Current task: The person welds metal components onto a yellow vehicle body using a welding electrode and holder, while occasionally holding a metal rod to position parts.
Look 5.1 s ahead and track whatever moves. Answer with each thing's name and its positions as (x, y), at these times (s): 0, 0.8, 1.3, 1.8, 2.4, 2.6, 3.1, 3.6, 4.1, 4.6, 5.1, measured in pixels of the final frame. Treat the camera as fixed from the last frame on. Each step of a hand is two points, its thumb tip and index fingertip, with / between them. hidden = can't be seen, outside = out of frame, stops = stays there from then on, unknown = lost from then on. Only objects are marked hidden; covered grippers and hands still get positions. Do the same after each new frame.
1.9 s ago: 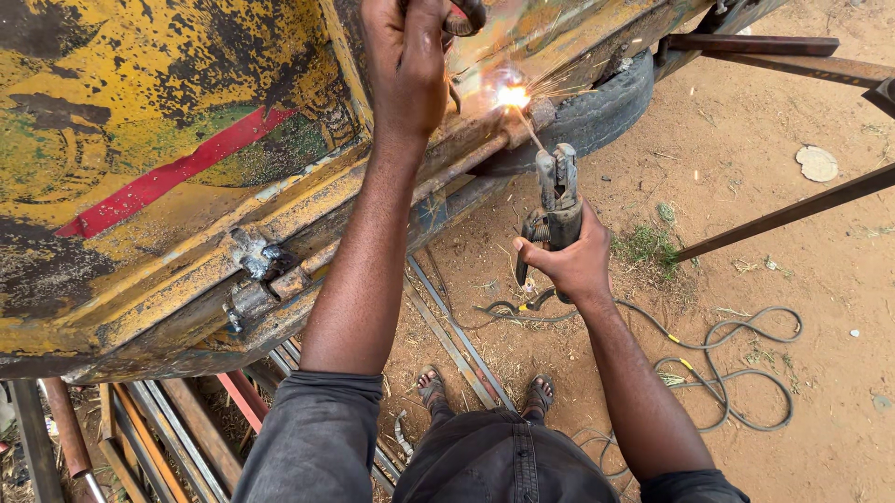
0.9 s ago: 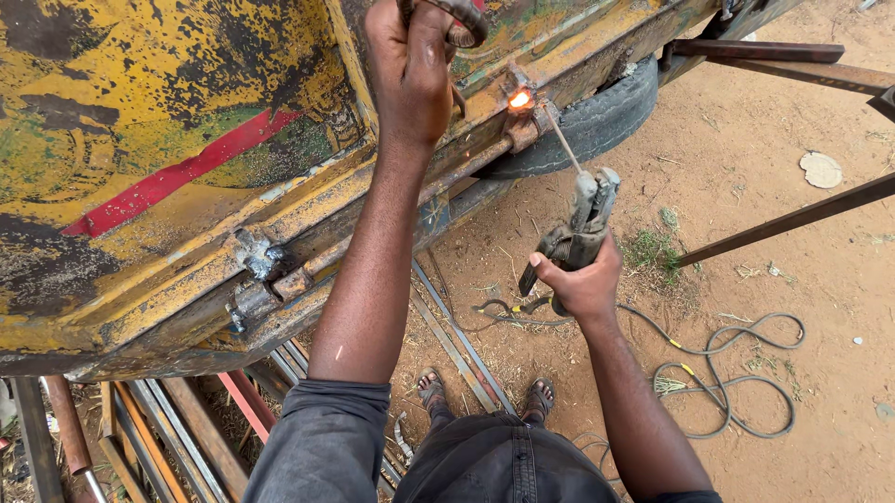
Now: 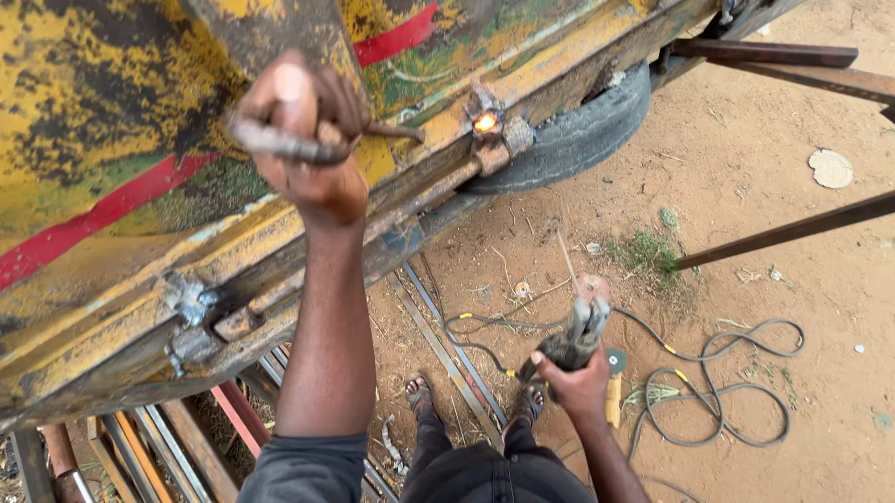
welding electrode holder with electrode: (576, 335) (578, 361) (576, 364) (574, 367) (568, 329) (586, 333) (619, 373) (623, 376) (641, 331) (647, 327) (652, 285)
bent rebar rod with loop handle: (324, 137) (398, 156) (398, 168) (398, 179) (353, 199) (384, 192) (532, 207) (576, 169) (532, 181) (488, 196) (489, 164)
left hand: (294, 106)/(330, 102) (313, 140)/(337, 182) unknown
right hand: (538, 355)/(564, 337) (524, 366)/(540, 350) unknown

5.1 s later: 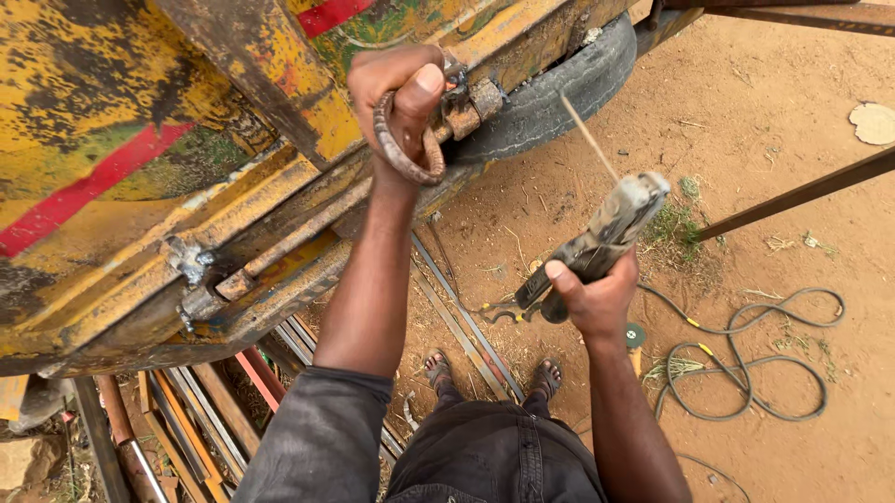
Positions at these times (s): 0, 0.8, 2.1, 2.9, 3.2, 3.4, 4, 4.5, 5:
welding electrode holder with electrode: (604, 238) (574, 167) (556, 252) (577, 288) (578, 284) (582, 285) stops
bent rebar rod with loop handle: (408, 119) (364, 127) (370, 180) (342, 194) (336, 209) (338, 179) (366, 176) (356, 171) (325, 220)
left hand: (416, 77)/(428, 94) (358, 115)/(406, 108) (360, 152)/(394, 156) (326, 185)/(369, 184) (332, 192)/(364, 194) (326, 166)/(371, 162) (359, 189)/(381, 163) (353, 157)/(372, 159) (311, 204)/(351, 202)
right hand: (554, 263)/(590, 233) (529, 194)/(570, 159) (500, 271)/(545, 244) (520, 303)/(568, 277) (521, 309)/(567, 282) stops

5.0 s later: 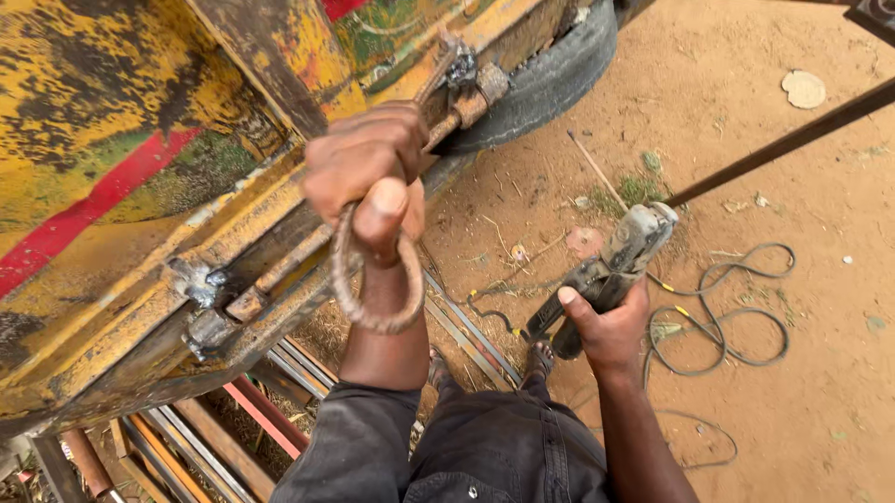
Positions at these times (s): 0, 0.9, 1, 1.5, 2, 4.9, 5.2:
welding electrode holder with electrode: (621, 263) (612, 267) (614, 266) (620, 271) (618, 270) (534, 299) (543, 261)
bent rebar rod with loop handle: (380, 217) (425, 168) (416, 165) (392, 206) (423, 157) hidden (411, 331)
left hand: (378, 198)/(396, 196) (435, 142)/(421, 151) (422, 139)/(422, 151) (392, 209)/(399, 198) (451, 125)/(417, 141) (396, 354)/(395, 360) (421, 326)/(425, 327)
right hand: (565, 291)/(602, 260) (560, 294)/(596, 266) (561, 292)/(597, 265) (568, 293)/(601, 267) (565, 295)/(600, 267) (494, 311)/(539, 283) (491, 283)/(534, 253)

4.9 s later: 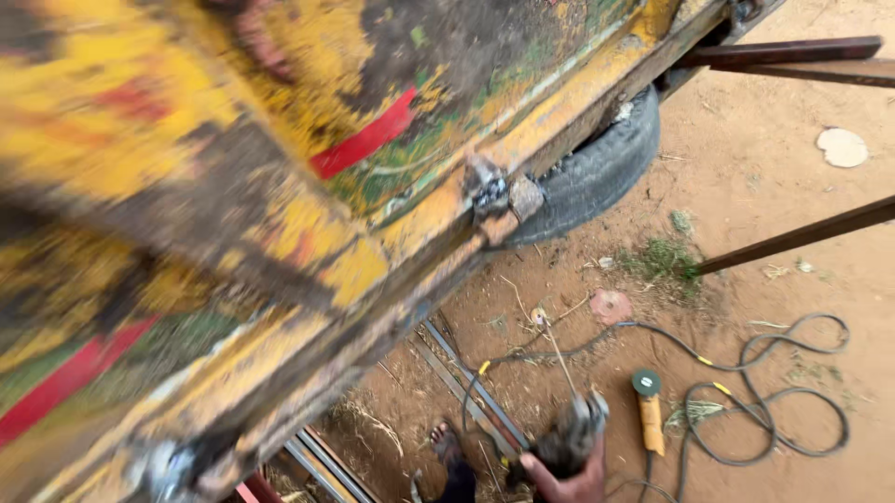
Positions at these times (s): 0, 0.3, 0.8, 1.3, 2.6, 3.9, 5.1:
welding electrode holder with electrode: (571, 439) (592, 431) (580, 383) (571, 360) (575, 358) (575, 352) (574, 350)
bent rebar rod with loop handle: hidden (425, 477) (501, 494) (515, 489) (526, 488) (531, 485) (534, 485)
left hand: (406, 485)/(404, 490) (437, 471)/(441, 470) (516, 487)/(506, 432) (511, 480)/(518, 428) (525, 481)/(526, 430) (526, 482)/(530, 423) (531, 480)/(531, 422)
right hand: (524, 459)/(574, 414) (529, 465)/(577, 413) (520, 413)/(567, 366) (518, 396)/(558, 348) (523, 392)/(560, 348) (524, 387)/(561, 340) (523, 387)/(559, 338)

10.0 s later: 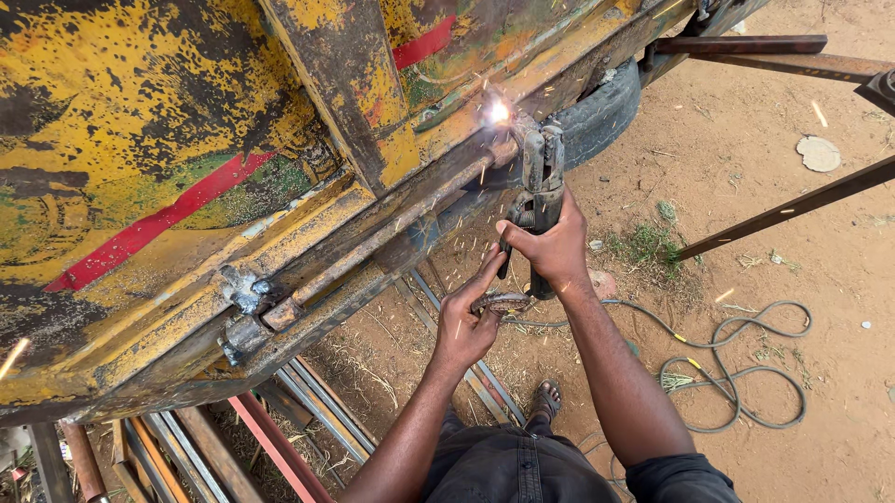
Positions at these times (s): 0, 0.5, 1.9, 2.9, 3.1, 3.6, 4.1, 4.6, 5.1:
welding electrode holder with electrode: (540, 197) (541, 198) (541, 205) (546, 221) (539, 243) (538, 281) (555, 281) (570, 295) (561, 264)
bent rebar rod with loop handle: (499, 300) (499, 300) (499, 305) (496, 314) (483, 332) (437, 346) (527, 344) (549, 346) (543, 320)
left hand: (496, 307)/(502, 250) (495, 309)/(502, 250) (495, 310)/(501, 253) (492, 321)/(498, 265) (478, 334)/(486, 288) (444, 352)/(454, 330) (521, 350)/(526, 319) (533, 348)/(532, 314) (529, 329)/(524, 286)
right hand: (502, 223)/(529, 196) (501, 222)/(530, 193) (502, 229)/(529, 202) (503, 243)/(533, 218) (500, 266)/(531, 242) (500, 305)/(532, 275) (528, 317)/(546, 280) (585, 322)/(555, 299) (579, 294)/(558, 270)

